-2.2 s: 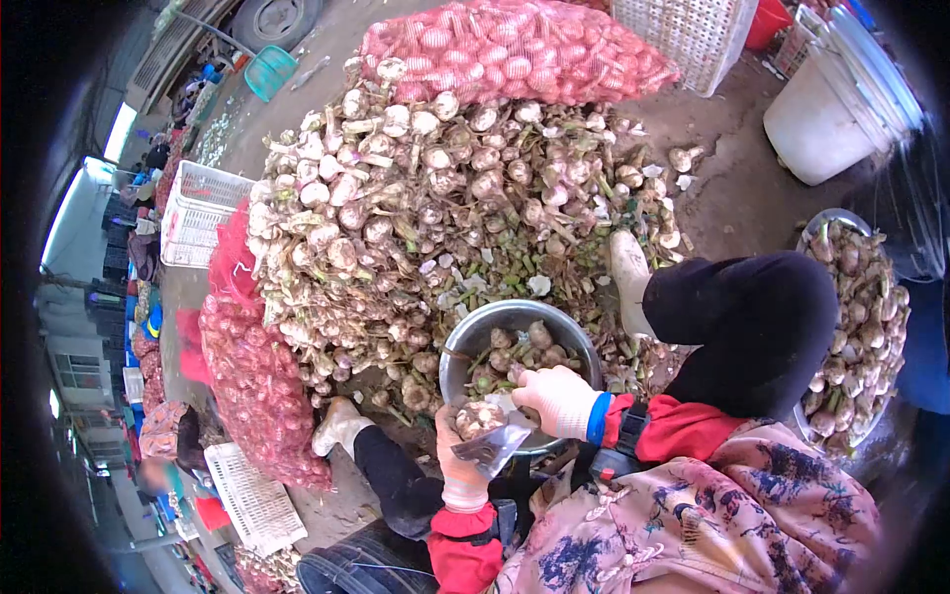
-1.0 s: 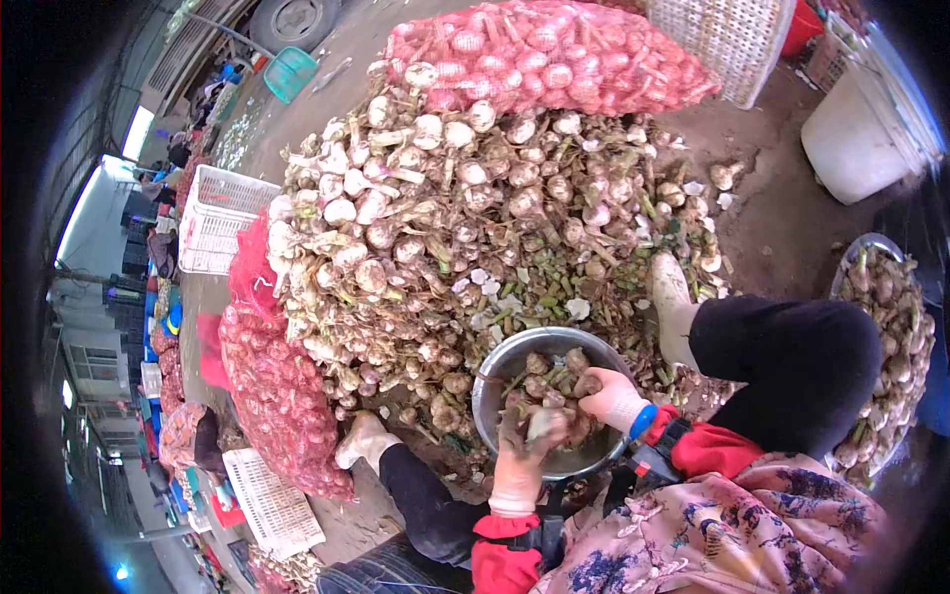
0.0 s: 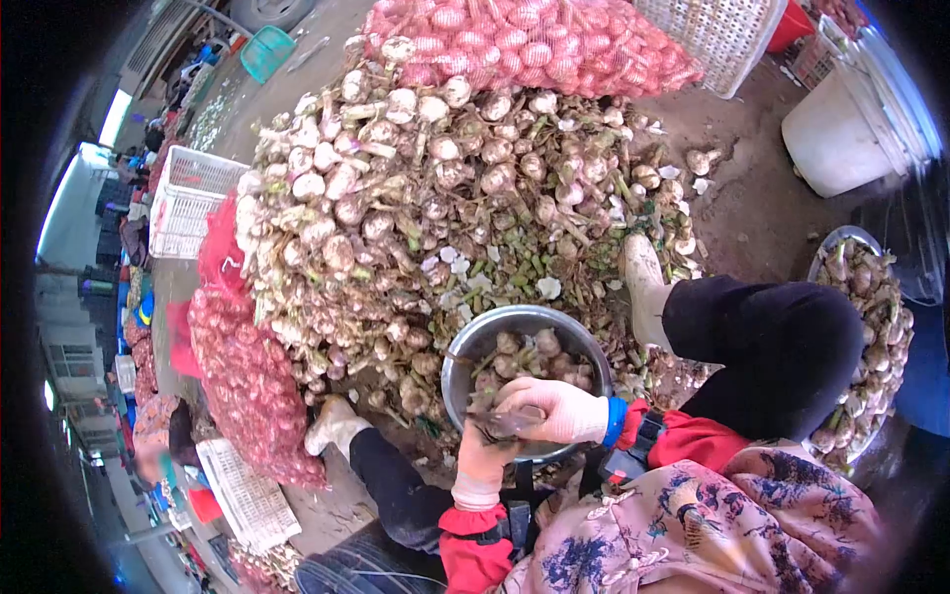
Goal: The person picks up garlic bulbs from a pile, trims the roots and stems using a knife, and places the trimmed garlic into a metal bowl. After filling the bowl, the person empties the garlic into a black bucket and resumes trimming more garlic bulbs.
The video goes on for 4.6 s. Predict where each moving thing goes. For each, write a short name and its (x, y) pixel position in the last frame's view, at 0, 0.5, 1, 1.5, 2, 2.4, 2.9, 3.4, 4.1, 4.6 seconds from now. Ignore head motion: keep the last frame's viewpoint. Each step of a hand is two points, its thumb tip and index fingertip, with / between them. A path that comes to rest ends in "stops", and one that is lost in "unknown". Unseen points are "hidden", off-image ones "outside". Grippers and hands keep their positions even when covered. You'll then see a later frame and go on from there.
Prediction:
trimming knife: (508, 422) (507, 469) (553, 353) (523, 391) (545, 350) (543, 329) (495, 427) (510, 457) (500, 431) (550, 332)
garlic bulb: (487, 411) (493, 452) (483, 460) (475, 440) hidden hidden hidden hidden hidden hidden
garlic bulb: hidden hidden hidden hidden hidden (395, 341) (460, 430) (489, 448) (449, 440) hidden
left hand: (522, 441)/(498, 389) (527, 460)/(482, 432) (523, 470)/(470, 437) (475, 454)/(469, 418) (408, 346)/(395, 336) (416, 348)/(394, 343) (495, 445)/(448, 405) (522, 453)/(484, 431) (448, 446)/(454, 421) (425, 374)/(417, 364)
right hand: (516, 435)/(502, 418) (549, 444)/(531, 438) (566, 368)/(561, 358) (546, 409)/(538, 389) (542, 383)/(541, 369) (531, 379)/(530, 366) (524, 423)/(516, 407) (546, 433)/(529, 425) (527, 424)/(514, 410) (542, 374)/(541, 351)

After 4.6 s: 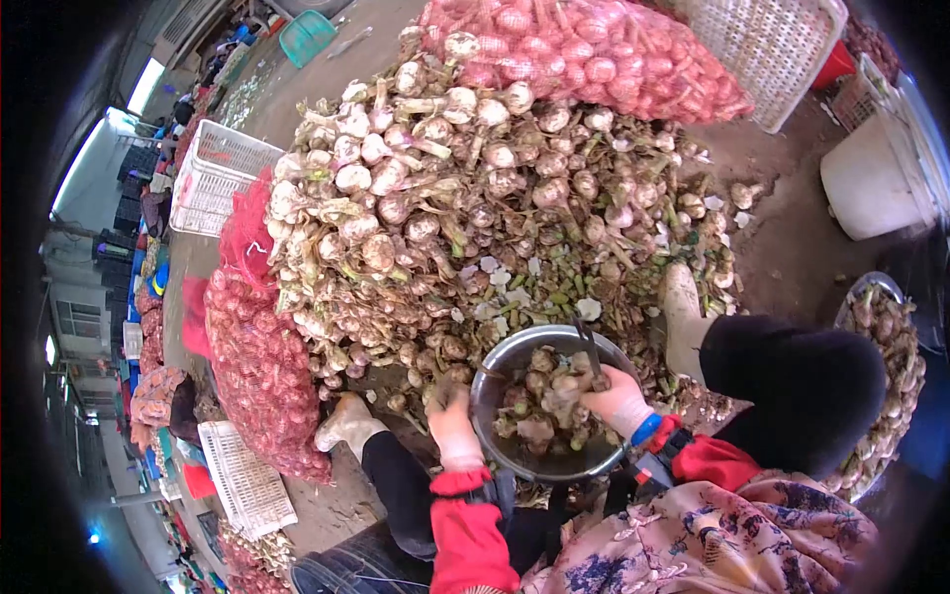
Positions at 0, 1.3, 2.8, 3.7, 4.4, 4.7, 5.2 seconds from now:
trimming knife: (591, 356) (536, 471) (592, 366) (560, 382) (537, 490) (536, 499) (534, 488)
garlic bulb: hidden (530, 465) (540, 429) hidden hidden hidden hidden
garlic bulb: hidden hidden hidden (529, 404) (530, 471) (527, 474) (520, 480)
left hand: (461, 388)/(451, 377) (570, 481)/(519, 444) (532, 444)/(528, 433) (540, 432)/(528, 390) (568, 484)/(527, 453) (565, 481)/(526, 458) (557, 492)/(527, 465)
right hand: (580, 398)/(579, 374) (576, 450)/(568, 436) (585, 393)/(587, 371) (543, 412)/(539, 390) (586, 471)/(575, 461) (581, 470)/(569, 460) (582, 453)/(567, 443)

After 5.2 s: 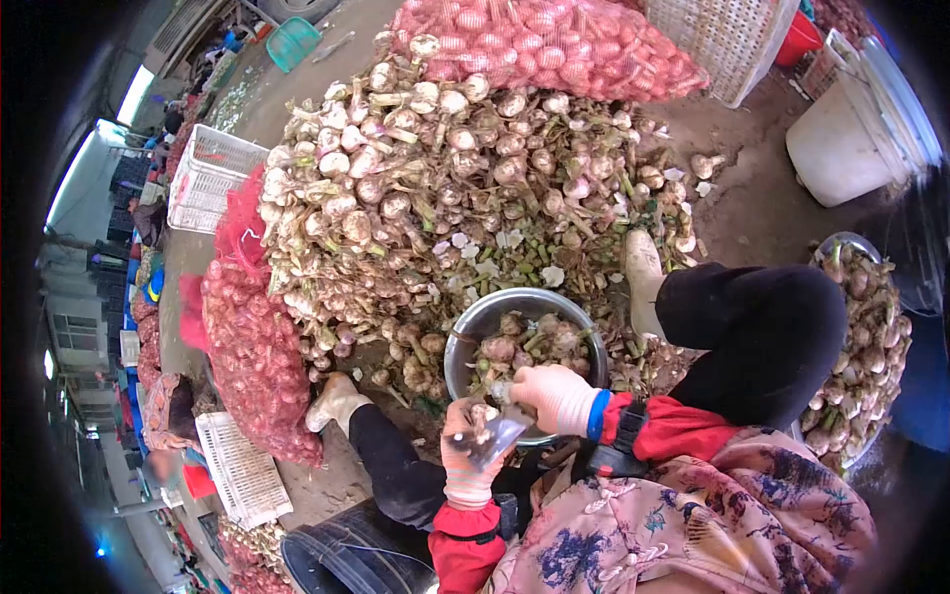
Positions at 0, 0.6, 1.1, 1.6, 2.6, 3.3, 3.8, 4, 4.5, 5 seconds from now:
trimming knife: (496, 434) (503, 410) (546, 347) (519, 320) (508, 440) (497, 409) (553, 338) (551, 321) (544, 340) (487, 415)
garlic bulb: (477, 417) (452, 401) hidden hidden hidden hidden hidden hidden hidden hidden
garlic bulb: (433, 345) (433, 345) (433, 345) (413, 310) (497, 419) (427, 407) (501, 374) hidden hidden hidden
garlic bulb: hidden hidden hidden hidden (431, 344) (431, 344) (431, 344) (431, 344) (425, 330) (472, 390)
left hand: (510, 427)/(484, 405) (451, 404)/(460, 383) (436, 367)/(423, 359) (431, 371)/(418, 347) (528, 427)/(488, 397) (435, 416)/(439, 389) (505, 390)/(490, 370) (433, 361)/(421, 353) (442, 334)/(418, 330) (480, 397)/(456, 366)
right hand: (540, 399)/(526, 389) (521, 396)/(510, 380) (537, 366)/(539, 347) (506, 358)/(501, 331) (552, 413)/(531, 401) (530, 401)/(523, 388) (548, 360)/(547, 346) (544, 354)/(545, 341) (536, 357)/(540, 346) (535, 395)/(521, 387)

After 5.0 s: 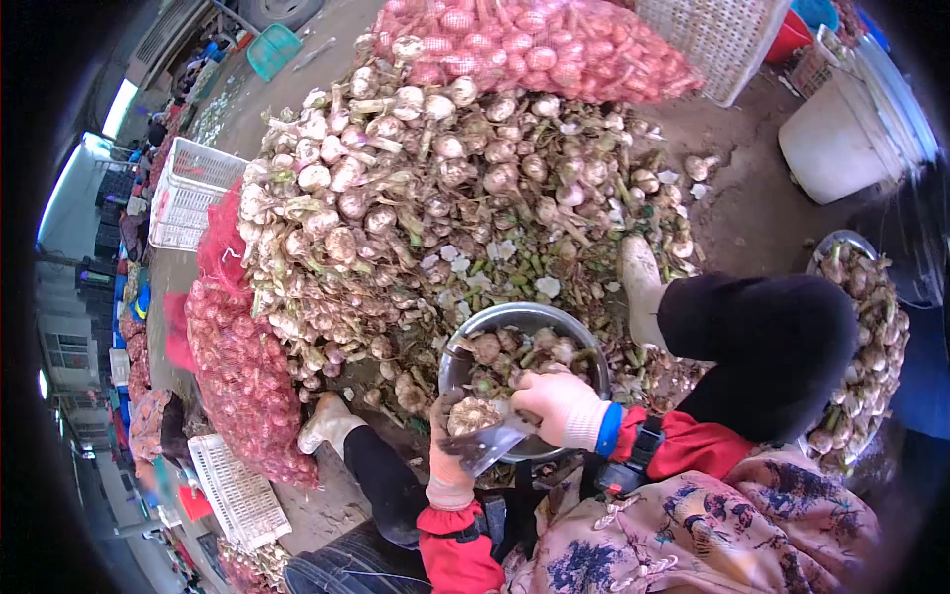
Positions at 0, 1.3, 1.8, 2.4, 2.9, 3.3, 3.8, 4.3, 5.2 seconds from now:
trimming knife: (490, 443) (520, 384) (543, 349) (512, 354) (520, 361) (520, 364) (499, 404) (493, 469) (486, 432)
garlic bulb: (472, 417) (447, 434) hidden hidden hidden hidden hidden hidden hidden
garlic bulb: hidden hidden hidden hidden hidden (416, 339) (420, 416) (484, 443) (426, 430)
left hand: (481, 426)/(454, 392) (461, 444)/(459, 413) (409, 386)/(390, 383) (419, 421)/(420, 418) (414, 396)/(400, 379) (422, 352)/(418, 339) (406, 428)/(422, 398) (521, 459)/(470, 427) (412, 449)/(444, 409)
right hand: (539, 420)/(523, 411) (540, 401)/(533, 383) (538, 381)/(542, 358) (511, 399)/(507, 375) (515, 405)/(505, 383) (511, 392)/(512, 373) (500, 414)/(498, 397) (537, 442)/(527, 431) (522, 425)/(515, 409)

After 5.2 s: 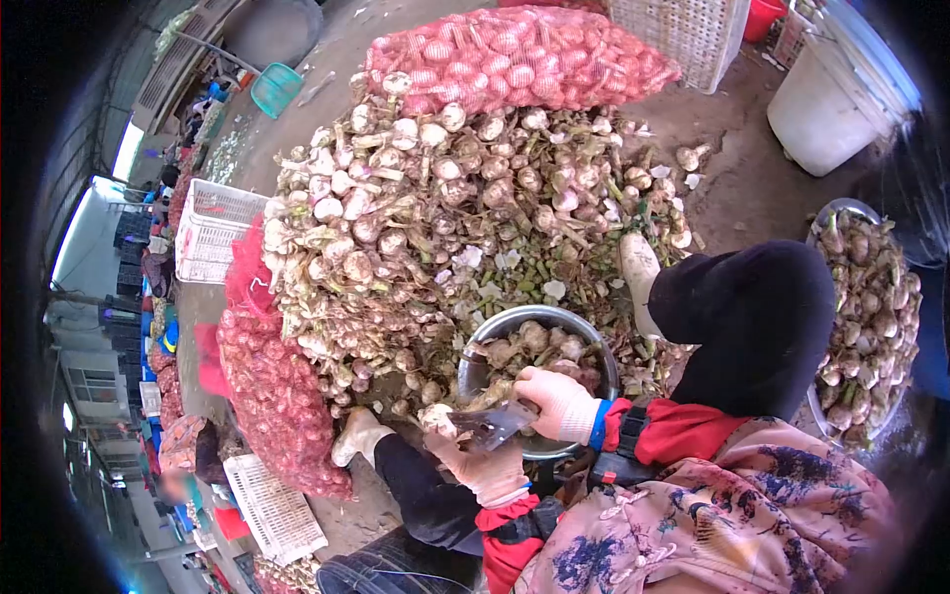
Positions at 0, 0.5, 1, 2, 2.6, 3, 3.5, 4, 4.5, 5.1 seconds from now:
trimming knife: (494, 423) (548, 378) (554, 320) (498, 464) (536, 340) (495, 438) (558, 322) (549, 317) (544, 306) (527, 317)
garlic bulb: (438, 422) (410, 405) hidden hidden hidden hidden hidden hidden hidden hidden
garlic bulb: hidden hidden (422, 389) (482, 439) (463, 460) (441, 443) (519, 409) hidden hidden hidden
garlic bulb: hidden hidden hidden (496, 353) (496, 353) (496, 353) (496, 353) (504, 331) stops
left hand: (425, 439)/(454, 403) (439, 395)/(435, 393) (442, 395)/(428, 387) (484, 439)/(470, 420) (498, 467)/(433, 443) (442, 458)/(444, 425) (509, 394)/(477, 372) (483, 350)/(482, 336) (417, 376)/(405, 376) (428, 391)/(414, 390)
right hand: (527, 415)/(520, 401) (548, 397)/(541, 386) (536, 361)/(539, 352) (534, 435)/(524, 426) (549, 355)/(548, 345) (519, 421)/(511, 411) (552, 354)/(550, 339) (538, 358)/(538, 348) (529, 354)/(533, 343) (517, 363)/(519, 351)

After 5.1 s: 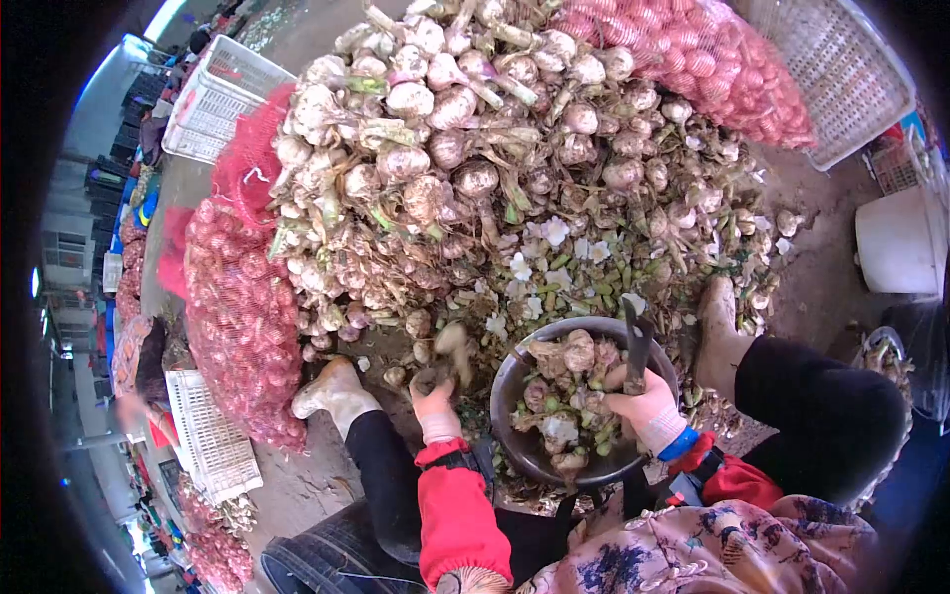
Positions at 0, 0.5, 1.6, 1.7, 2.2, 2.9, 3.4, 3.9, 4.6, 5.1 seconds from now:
trimming knife: (637, 347) (629, 375) (625, 375) (620, 380) (575, 411) (625, 398) (583, 499) (623, 411) (601, 367) (536, 493)
garlic bulb: (450, 342) hidden (485, 306) (486, 305) (514, 375) (610, 553) (537, 525) (565, 453) hidden hidden
garlic bulb: hidden hidden hidden hidden hidden hidden hidden hidden (442, 352) (547, 470)
left hand: (447, 376)/(427, 368) (459, 363)/(450, 322) (498, 320)/(467, 306) (499, 317)/(468, 305) (535, 401)/(497, 347) (635, 568)/(595, 518) (539, 542)/(542, 496) (576, 463)/(541, 443) (455, 356)/(432, 350) (580, 484)/(540, 449)
right hand: (608, 399)/(613, 385) (607, 424)/(608, 407) (607, 420)/(605, 406) (605, 418)/(602, 402) (604, 428)/(600, 406) (653, 420)/(646, 407) (606, 490)/(606, 474) (616, 432)/(612, 410) (586, 413)/(584, 401) (587, 478)/(581, 463)

